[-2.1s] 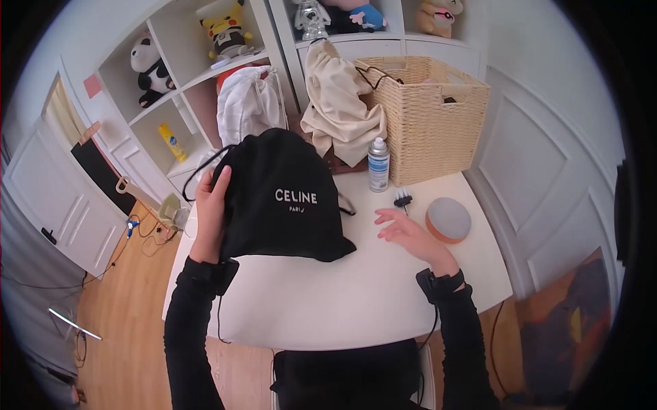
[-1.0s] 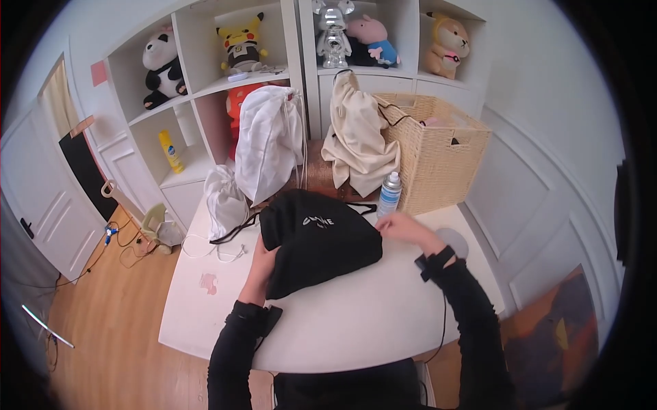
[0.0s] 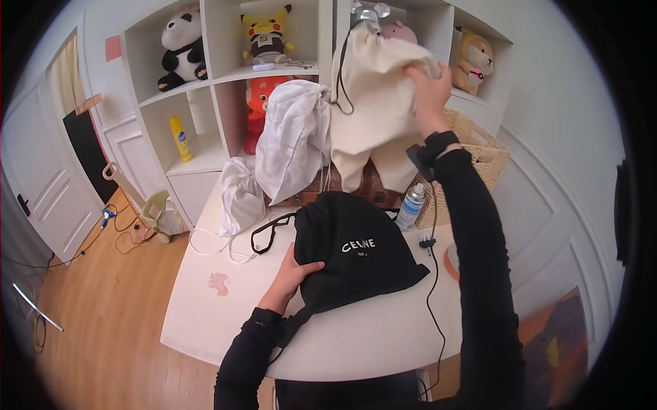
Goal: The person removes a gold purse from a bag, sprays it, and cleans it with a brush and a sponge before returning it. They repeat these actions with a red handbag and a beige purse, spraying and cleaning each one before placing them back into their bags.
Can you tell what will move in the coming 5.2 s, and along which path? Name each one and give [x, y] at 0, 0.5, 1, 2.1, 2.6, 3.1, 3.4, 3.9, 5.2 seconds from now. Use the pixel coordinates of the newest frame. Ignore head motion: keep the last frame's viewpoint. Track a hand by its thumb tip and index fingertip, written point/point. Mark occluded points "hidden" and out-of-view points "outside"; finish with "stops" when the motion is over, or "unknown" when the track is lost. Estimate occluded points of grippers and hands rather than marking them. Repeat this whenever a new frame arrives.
black Celine drawstring bag: [352, 249] [335, 256] [336, 244] [353, 239] [383, 124] [372, 132] [367, 127] [361, 130] [359, 139]
cream Bottega drawstring bag: [382, 108] [455, 215] [448, 309] [405, 316] [403, 313] [402, 312] [404, 313] [405, 311] [371, 255]
beige croc-pattern purse with gold clasp: hidden hidden [457, 301] [406, 310] [401, 311] [399, 313] [402, 312] [403, 311] [357, 251]
left hand: [323, 265]/[311, 241] [314, 254]/[313, 246] [305, 241]/[291, 223] [325, 253]/[300, 224] [378, 110]/[356, 92] [370, 148]/[351, 130] [352, 137]/[342, 142] [336, 148]/[325, 159] [329, 255]/[357, 238]
right hand: [408, 67]/[435, 61] [538, 214]/[539, 191] [511, 293]/[515, 279] [466, 310]/[451, 267] [471, 311]/[450, 268] [473, 310]/[448, 270] [472, 308]/[448, 268] [474, 308]/[448, 268] [424, 264]/[424, 225]

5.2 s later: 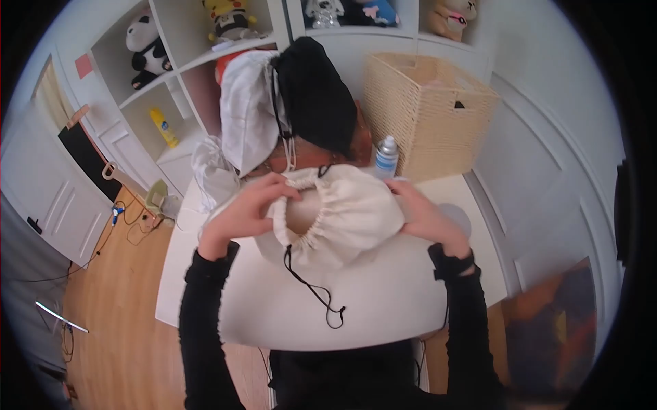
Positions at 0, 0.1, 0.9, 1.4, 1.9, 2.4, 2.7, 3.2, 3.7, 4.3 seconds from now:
cream Bottega drawstring bag: [331, 217] [325, 216] [314, 214] [314, 215] [317, 217] [326, 246] [325, 255] [314, 263] [305, 271] [320, 190]
beige croc-pattern purse with gold clasp: [303, 213] [304, 212] [317, 206] [317, 206] hidden hidden hidden [313, 314] [306, 299] hidden
left hand: [273, 220]/[299, 200] [269, 220]/[290, 203] [279, 213]/[297, 207] [271, 213]/[281, 213] [234, 202]/[243, 199] [289, 225]/[295, 218] [293, 280]/[293, 267] [281, 332]/[292, 318] [240, 322]/[220, 315] [262, 161]/[243, 152]
right hand: [388, 225]/[385, 180] [400, 200]/[395, 161] [350, 205]/[341, 202] [350, 216]/[361, 213] [383, 193]/[390, 193] [351, 242]/[339, 225] [367, 259]/[356, 254] [351, 336]/[344, 325] [405, 316]/[415, 301] [376, 113]/[390, 104]

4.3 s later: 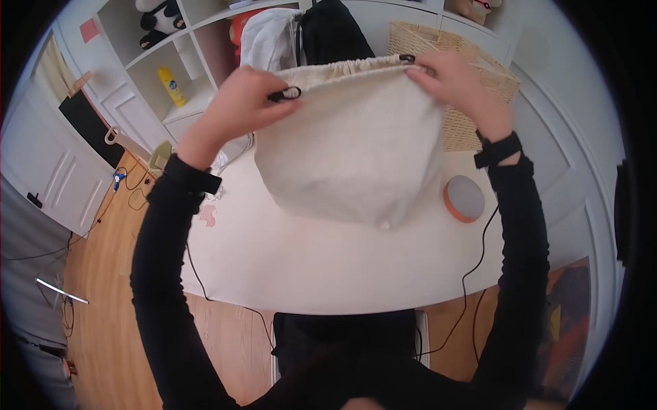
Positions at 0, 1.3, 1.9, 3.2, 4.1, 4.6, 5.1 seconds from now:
cream Bottega drawstring bag: [349, 143] [341, 202] [332, 188] [344, 206] [345, 223] [322, 237] [290, 188]
beige croc-pattern purse with gold clasp: hidden hidden hidden [347, 185] [344, 184] [348, 196] [388, 141]
left hand: [289, 109]/[269, 99] [300, 225]/[319, 181] [297, 213]/[293, 189] [284, 237]/[281, 223] [288, 238]/[286, 230] [282, 249]/[277, 191] [248, 181]/[257, 166]
right hand: [409, 74]/[422, 68] [361, 222]/[348, 168] [343, 217]/[345, 187] [427, 156]/[434, 165] [359, 200]/[351, 165] [359, 218]/[359, 174] [416, 187]/[457, 139]

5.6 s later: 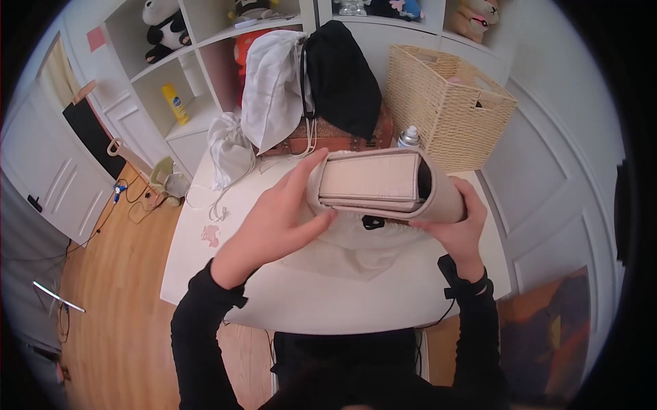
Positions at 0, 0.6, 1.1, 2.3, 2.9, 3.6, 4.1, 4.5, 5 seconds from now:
cream Bottega drawstring bag: [354, 241] [355, 247] [319, 243] [305, 178] [290, 160] stops
beige croc-pattern purse with gold clasp: [382, 184] [392, 206] [393, 242] [388, 232] [380, 217] [356, 203] [338, 199] stops
white and blue spray can: [409, 139] [409, 139] [409, 139] [409, 139] [403, 154] [436, 199] [423, 219] [423, 218] [414, 222]
left hand: [334, 219]/[326, 153] [328, 211]/[343, 188] [336, 214]/[317, 220] [271, 134]/[260, 116] [332, 253]/[343, 198] [307, 229]/[300, 176] [290, 219]/[281, 169] stops
right hand: [410, 222]/[441, 181] [416, 229]/[440, 198] [422, 243]/[438, 218] [393, 249]/[391, 214] [398, 153]/[403, 135] [430, 201]/[442, 169] [420, 222]/[422, 190] [420, 226]/[424, 194] [415, 220]/[425, 186]

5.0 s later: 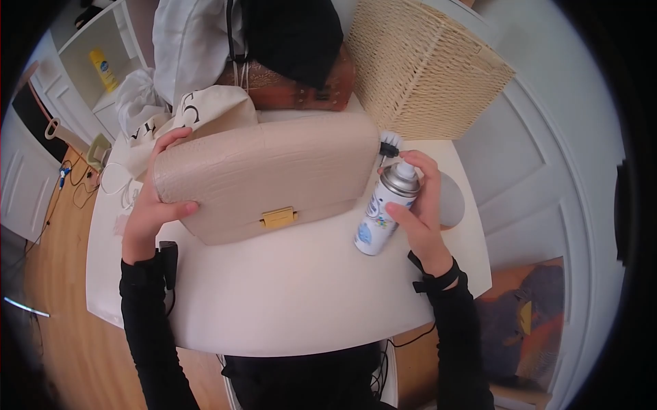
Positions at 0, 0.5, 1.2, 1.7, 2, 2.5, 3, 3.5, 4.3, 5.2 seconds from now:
beige croc-pattern purse with gold clasp: [269, 177] [270, 177] [269, 177] [268, 178] [268, 177] [270, 177] [265, 177] [253, 187] [246, 191] [238, 187]
white and blue spray can: [386, 210] [406, 215] [381, 212] [384, 211] [385, 211] [392, 216] [374, 215] [326, 234] [360, 217] [305, 227]
right hand: [388, 207]/[405, 157] [412, 197]/[423, 153] [371, 211]/[364, 196] [371, 212]/[367, 195] [371, 211]/[370, 190] [378, 207]/[379, 178] [364, 212]/[357, 191] [329, 248]/[305, 237] [361, 224]/[348, 215] [313, 239]/[288, 230]

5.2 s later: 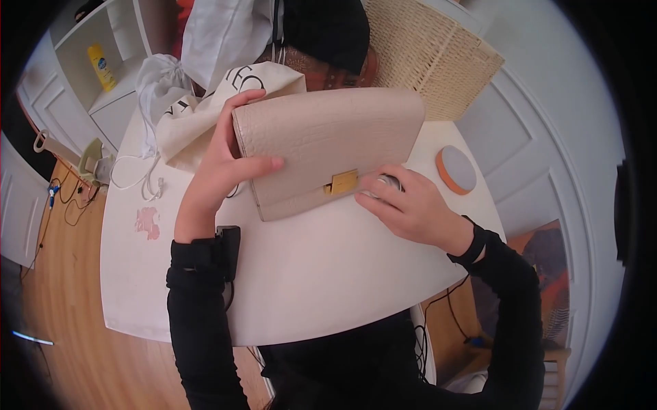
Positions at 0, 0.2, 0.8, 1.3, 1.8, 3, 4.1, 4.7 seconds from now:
beige croc-pattern purse with gold clasp: [327, 150] [326, 147] [318, 138] [360, 124] [303, 133] [330, 138] [355, 171] [350, 187]
white and blue spray can: [384, 188] [405, 164] [416, 123] [327, 149] hidden [319, 201] [477, 163] [410, 248]
left hand: [282, 163]/[263, 93] [281, 159]/[260, 91] [268, 151]/[252, 86] [252, 123]/[261, 94] [262, 135]/[248, 95] [270, 131]/[254, 93] [263, 197]/[270, 118] [338, 151]/[334, 123]
right hand: [384, 203]/[365, 194] [394, 159]/[379, 135] [406, 121]/[398, 101] [273, 161]/[264, 154] [318, 166]/[311, 162] [280, 219]/[272, 219] [464, 144]/[473, 115] [404, 262]/[398, 257]

